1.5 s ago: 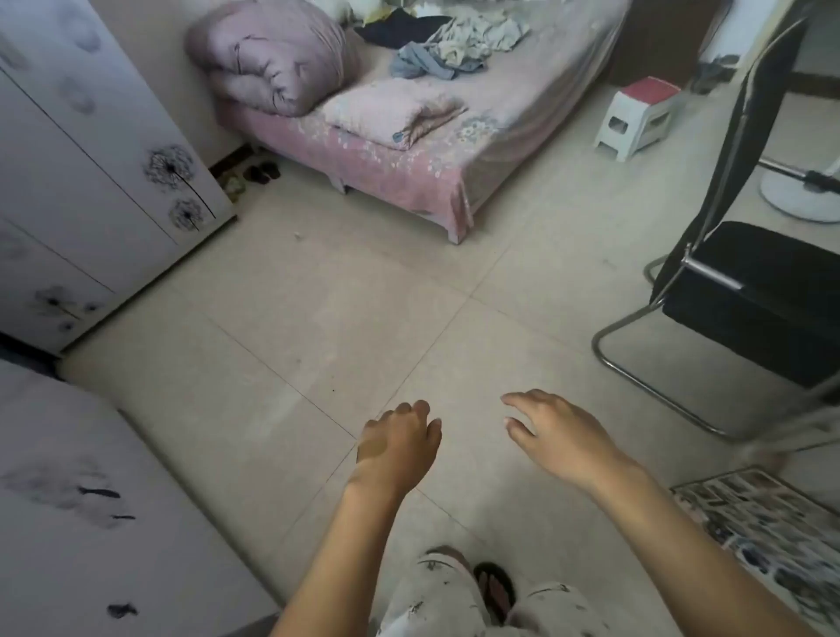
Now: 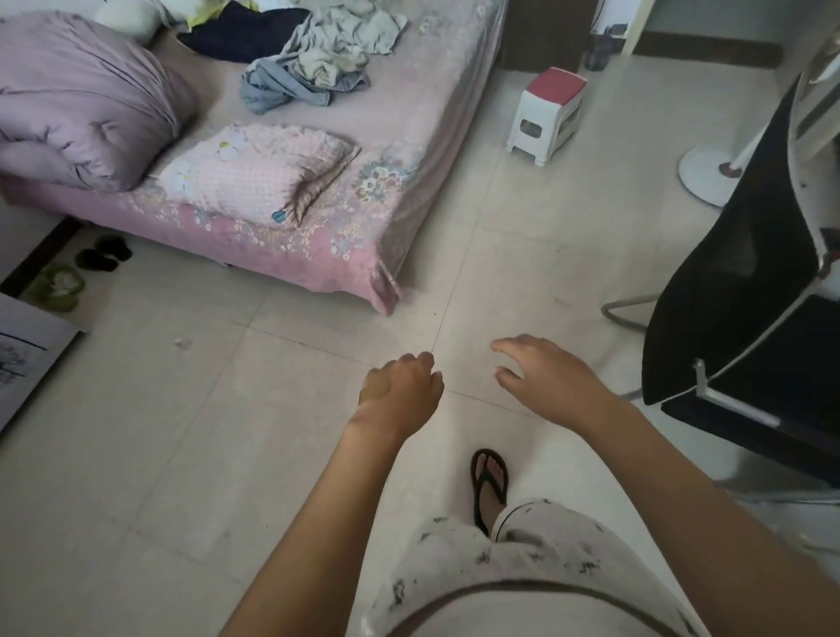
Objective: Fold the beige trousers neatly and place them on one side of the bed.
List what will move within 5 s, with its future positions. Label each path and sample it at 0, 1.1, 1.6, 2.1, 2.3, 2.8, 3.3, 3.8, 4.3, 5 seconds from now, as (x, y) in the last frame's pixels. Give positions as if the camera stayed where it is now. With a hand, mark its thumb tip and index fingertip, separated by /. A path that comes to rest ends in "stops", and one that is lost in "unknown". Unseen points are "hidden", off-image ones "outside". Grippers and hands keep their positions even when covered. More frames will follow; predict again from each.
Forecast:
left hand: (440, 356)/(430, 354) (440, 104)/(435, 114) (502, 33)/(496, 46) outside outside outside outside outside outside outside
right hand: (497, 351)/(490, 327) (478, 93)/(479, 90) (537, 19)/(535, 19) outside outside outside outside outside outside outside

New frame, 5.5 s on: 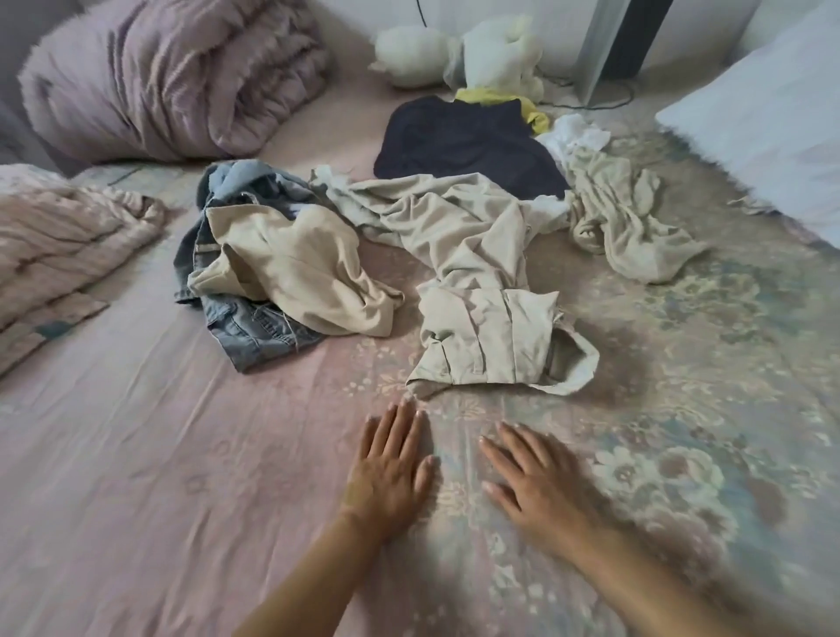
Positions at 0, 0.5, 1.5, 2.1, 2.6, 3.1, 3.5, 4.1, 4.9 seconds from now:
beige trousers: (472, 263) (472, 263) (471, 261) (477, 328) (412, 349) (408, 368) (444, 390) (445, 373) outside
left hand: (432, 453)/(419, 433) (429, 501)/(412, 441) (421, 503)/(413, 460) (462, 511)/(433, 421) (296, 525)/(245, 500) (281, 552)/(276, 510) (252, 506)/(227, 519) (96, 474)/(115, 406) unknown
right hand: (482, 482)/(482, 455) (522, 607)/(515, 493) (534, 369)/(506, 336) (484, 549)/(455, 512) (537, 500)/(573, 417) (532, 423)/(539, 433) (678, 502)/(636, 469) outside unknown

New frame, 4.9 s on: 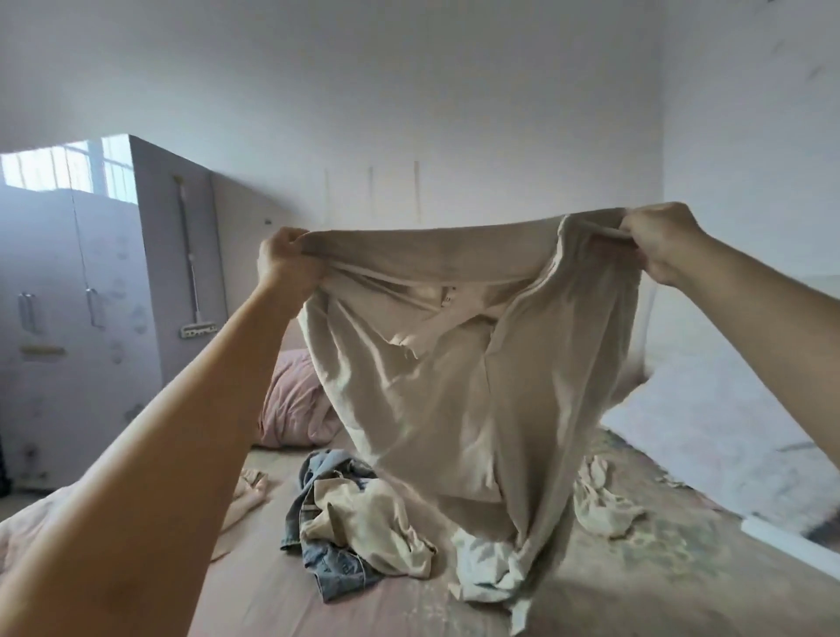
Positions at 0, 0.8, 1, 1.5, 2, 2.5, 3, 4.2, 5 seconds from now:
beige trousers: (472, 387) (528, 546) (533, 538) (525, 541) (511, 531) (512, 526) (506, 573) (505, 565) (510, 563)
left hand: (313, 262)/(318, 240) (409, 462)/(406, 432) (401, 486)/(405, 443) (393, 428)/(376, 413) (381, 434)/(382, 436) (434, 389)/(401, 401) (436, 491)/(435, 495) (486, 523)/(482, 506) outside
right hand: (616, 226)/(612, 221) (561, 381)/(588, 380) (570, 369)/(591, 369) (571, 369)/(591, 367) (551, 352)/(554, 334) (567, 358)/(580, 338) (546, 489)/(548, 480) (498, 514)/(498, 499) outside

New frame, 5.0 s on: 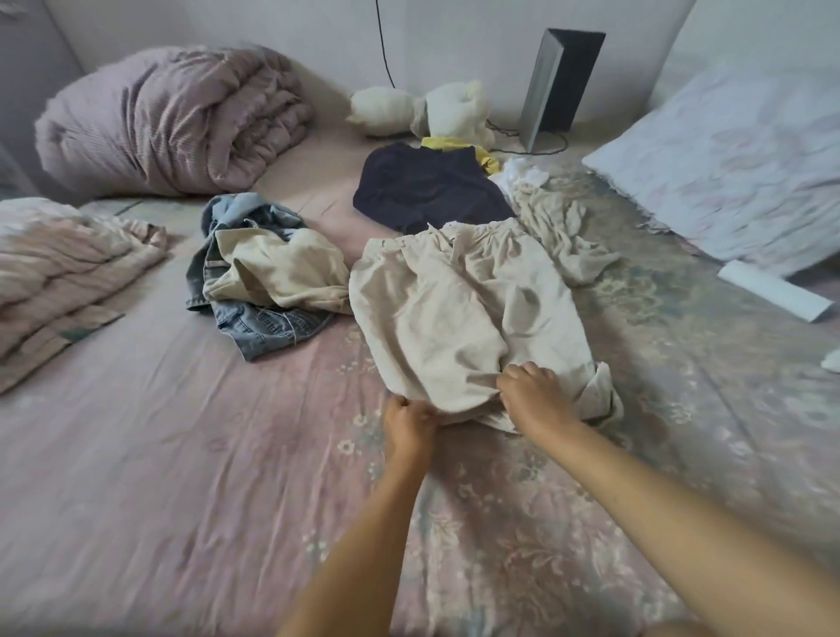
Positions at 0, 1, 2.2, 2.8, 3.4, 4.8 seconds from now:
beige trousers: (470, 322) (444, 331) (451, 338) (450, 418) (436, 570) (467, 406)
left hand: (427, 410)/(430, 405) (430, 413)/(443, 386) (354, 427)/(337, 403) (343, 504)/(387, 508) outside (527, 430)/(536, 441)
right hand: (513, 412)/(511, 403) (512, 396)/(506, 405) (468, 425)/(459, 425) (546, 443)/(472, 469) outside (675, 472)/(672, 471)

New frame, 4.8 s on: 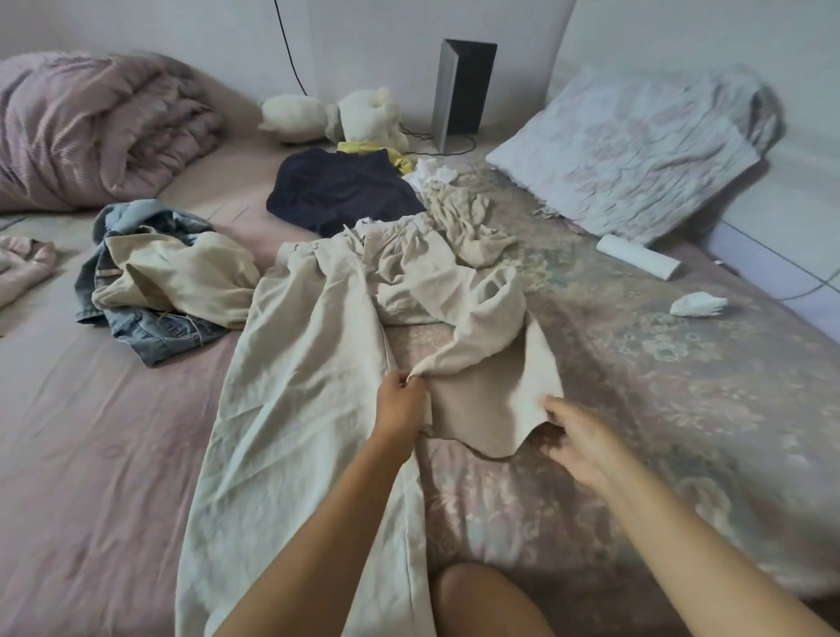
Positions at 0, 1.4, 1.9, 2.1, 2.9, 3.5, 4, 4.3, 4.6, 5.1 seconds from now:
beige trousers: (361, 374) (369, 463) (353, 440) (355, 429) (359, 535) (394, 546) (393, 553) (391, 430) (395, 377) (389, 377)
left hand: (417, 389)/(423, 396) (621, 427)/(613, 411) (588, 526)/(540, 441) (582, 524)/(509, 455) outside outside outside (424, 432)/(393, 466) (382, 330)/(372, 338) (397, 410)/(373, 411)
right hand: (543, 407)/(540, 406) (599, 480)/(614, 423) (674, 362)/(656, 343) (714, 281)/(708, 266) outside outside outside (645, 362)/(655, 366) (520, 307)/(532, 298) (532, 357)/(543, 363)

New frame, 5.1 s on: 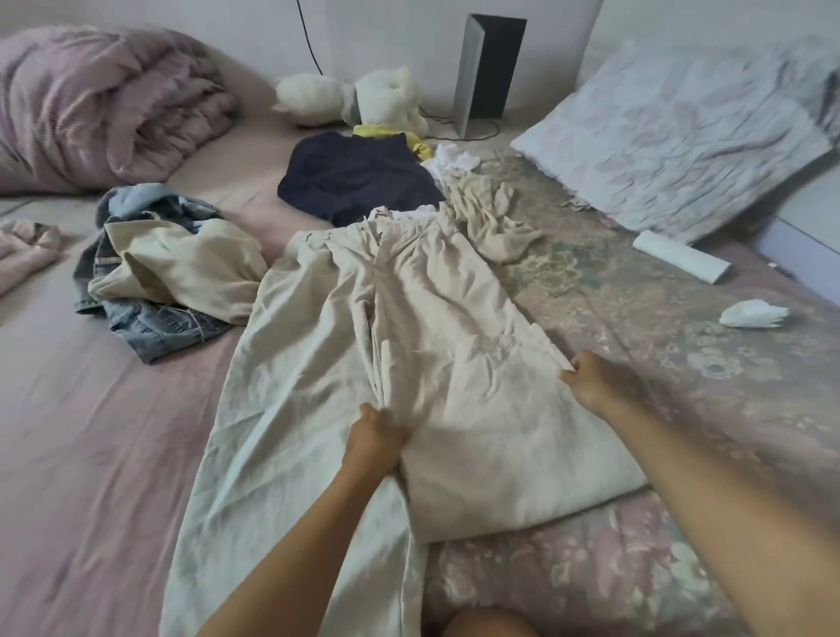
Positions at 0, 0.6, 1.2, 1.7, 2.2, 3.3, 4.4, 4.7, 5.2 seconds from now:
beige trousers: (400, 387) (350, 502) (316, 572) (337, 431) (371, 390) (357, 402) (340, 396) (363, 376) (475, 380)
left hand: (408, 423)/(382, 423) outside outside (53, 473)/(43, 494) (214, 391)/(210, 405) (241, 475)/(251, 418) (157, 548)/(157, 523) (250, 437)/(245, 454) (603, 503)/(588, 492)
right hand: (560, 369)/(573, 376) outside outside (373, 428)/(375, 425) (370, 358)/(387, 373) (292, 527)/(331, 491) (199, 375)/(215, 359) (305, 301)/(308, 295) (559, 337)/(556, 333)

